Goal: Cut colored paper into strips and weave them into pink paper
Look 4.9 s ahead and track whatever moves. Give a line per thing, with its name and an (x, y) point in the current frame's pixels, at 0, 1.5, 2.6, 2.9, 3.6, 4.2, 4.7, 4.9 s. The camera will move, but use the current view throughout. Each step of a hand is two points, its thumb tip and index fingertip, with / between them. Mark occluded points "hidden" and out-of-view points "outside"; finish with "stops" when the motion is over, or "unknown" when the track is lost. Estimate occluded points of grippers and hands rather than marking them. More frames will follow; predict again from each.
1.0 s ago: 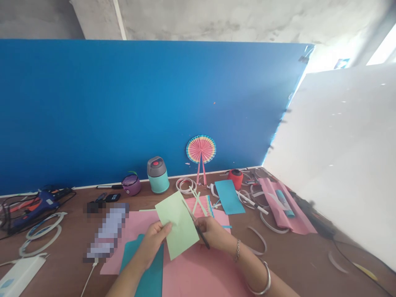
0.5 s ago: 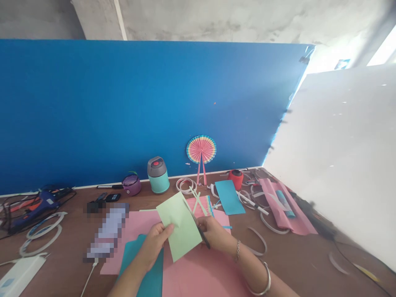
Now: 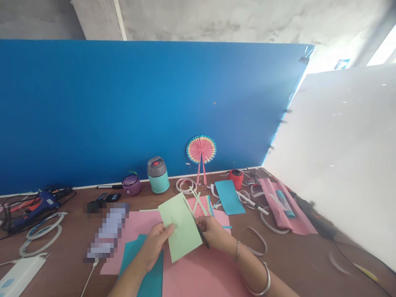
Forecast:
light green paper sheet: (180, 227) (182, 230) (183, 233) (180, 228) (160, 218) (160, 219) (164, 214) (163, 217)
black-handled scissors: (200, 229) (199, 228) (199, 226) (202, 224) (224, 209) (225, 212) (219, 208) (219, 207)
left hand: (177, 224)/(185, 225) (177, 222)/(187, 228) (179, 225)/(187, 233) (175, 222)/(182, 223) (158, 213)/(158, 207) (154, 220)/(153, 204) (175, 230)/(181, 221) (182, 241)/(186, 242)
right hand: (195, 237)/(194, 234) (193, 237)/(193, 235) (193, 238)/(193, 234) (195, 232)/(197, 223) (219, 203)/(223, 196) (218, 208)/(229, 211) (219, 208)/(222, 205) (220, 208)/(221, 205)

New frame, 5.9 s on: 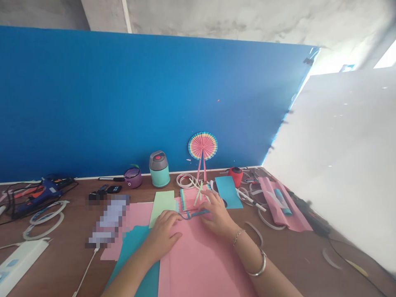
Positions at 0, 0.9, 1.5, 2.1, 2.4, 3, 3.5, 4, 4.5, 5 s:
thin blue paper strip: (200, 213) (212, 202) (220, 195) (247, 210) stops
left hand: (176, 234)/(185, 223) (183, 235)/(193, 239) (182, 237)/(193, 241) (182, 237)/(192, 241) (183, 237)/(193, 242) (184, 240)/(194, 244) (188, 244)/(197, 248) (190, 250)/(199, 254) stops
right hand: (205, 216)/(199, 211) (197, 212)/(193, 215) (219, 192)/(216, 193) (217, 213)/(204, 211) (212, 208)/(207, 210) (211, 205)/(203, 202) (201, 219)/(199, 221) (206, 216)/(203, 214) (201, 228)/(198, 224) (201, 229)/(196, 230)

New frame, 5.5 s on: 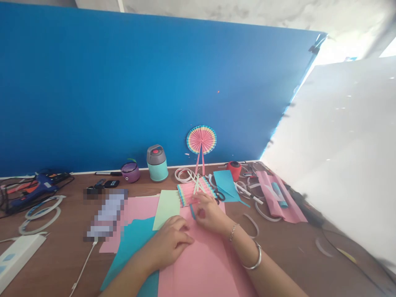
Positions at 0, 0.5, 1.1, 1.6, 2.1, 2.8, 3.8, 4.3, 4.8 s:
light green paper sheet: (168, 207) (168, 207) (168, 207) (168, 207) (168, 207) (168, 207) (168, 204) (167, 200) (166, 198)
thin blue paper strip: (193, 213) (193, 212) (193, 212) (193, 211) (196, 208) (208, 203) (210, 210) (211, 212) (213, 213)
left hand: (189, 242)/(197, 247) (190, 242)/(197, 247) (190, 242)/(197, 247) (190, 242)/(197, 247) (190, 241)/(197, 245) (190, 241)/(197, 246) (171, 223)/(178, 221) (160, 209)/(165, 211) (153, 208)/(162, 198)
right hand: (199, 216)/(199, 220) (199, 215)/(199, 219) (199, 214)/(199, 219) (199, 213)/(200, 219) (201, 208)/(199, 211) (222, 187)/(216, 189) (213, 208)/(212, 209) stops

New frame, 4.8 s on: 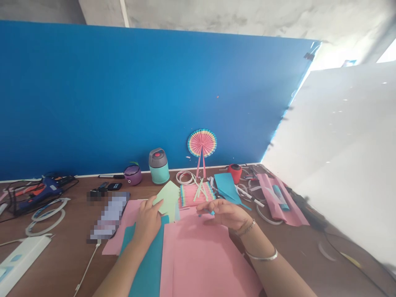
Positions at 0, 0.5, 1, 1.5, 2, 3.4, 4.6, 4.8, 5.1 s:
light green paper sheet: (167, 200) (186, 182) stops
thin blue paper strip: (212, 213) (198, 201) (188, 209) (186, 211) (184, 214) (186, 214) (187, 214) (187, 217) (189, 220)
left hand: (155, 211)/(164, 201) (180, 215)/(184, 218) (183, 215)/(185, 220) (174, 216)/(181, 214) (180, 217)/(185, 220) (172, 214)/(177, 213) (171, 215)/(173, 217) (172, 217)/(173, 221) (174, 220)/(175, 225)
right hand: (213, 211)/(212, 213) (198, 205)/(199, 210) (191, 218)/(183, 219) (194, 216)/(187, 214) (191, 218)/(184, 209) (201, 214)/(196, 215) (204, 214)/(200, 213) (207, 217)/(201, 215) (209, 219)/(203, 217)

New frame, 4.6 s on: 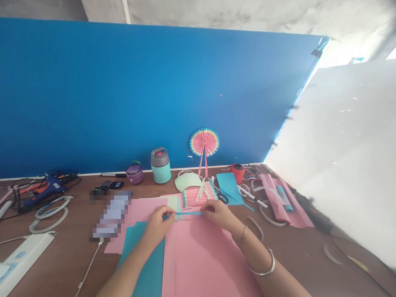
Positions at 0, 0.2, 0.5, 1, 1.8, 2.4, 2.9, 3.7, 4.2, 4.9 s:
thin blue paper strip: (189, 214) (189, 216) (191, 219) (190, 221) (191, 220) (191, 220) (191, 220) (191, 220) (190, 220) (197, 220)
left hand: (172, 214)/(175, 216) (174, 217)/(175, 220) (175, 220)/(176, 225) (174, 219)/(175, 224) (172, 220)/(175, 224) (172, 220)/(175, 224) (172, 220)/(175, 224) (172, 222)/(176, 224) (172, 222)/(177, 220) (203, 248)/(201, 223)
right hand: (206, 214)/(202, 213) (209, 217)/(203, 215) (211, 219)/(204, 217) stops

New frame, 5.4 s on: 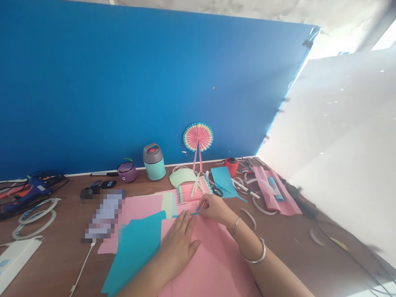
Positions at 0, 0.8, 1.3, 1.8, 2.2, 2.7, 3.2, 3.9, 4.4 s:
large pink paper sheet: (203, 257) (203, 257) (203, 257) (201, 238) (187, 236) (190, 236) (189, 238) stops
thin blue paper strip: (192, 214) (194, 214) (195, 213) (191, 212) (183, 201) (182, 196) stops
left hand: (199, 240)/(196, 218) (199, 241)/(198, 221) (198, 240)/(199, 220) (193, 239)/(197, 213) (164, 205)/(165, 191) (168, 204)/(165, 193) (167, 202)/(167, 206) (166, 199)/(166, 209) (165, 200)/(165, 209)
right hand: (206, 213)/(200, 208) (214, 195)/(220, 201) (208, 204)/(218, 209) (209, 210)/(213, 211) (202, 199)/(206, 202) (202, 195)/(203, 200) stops

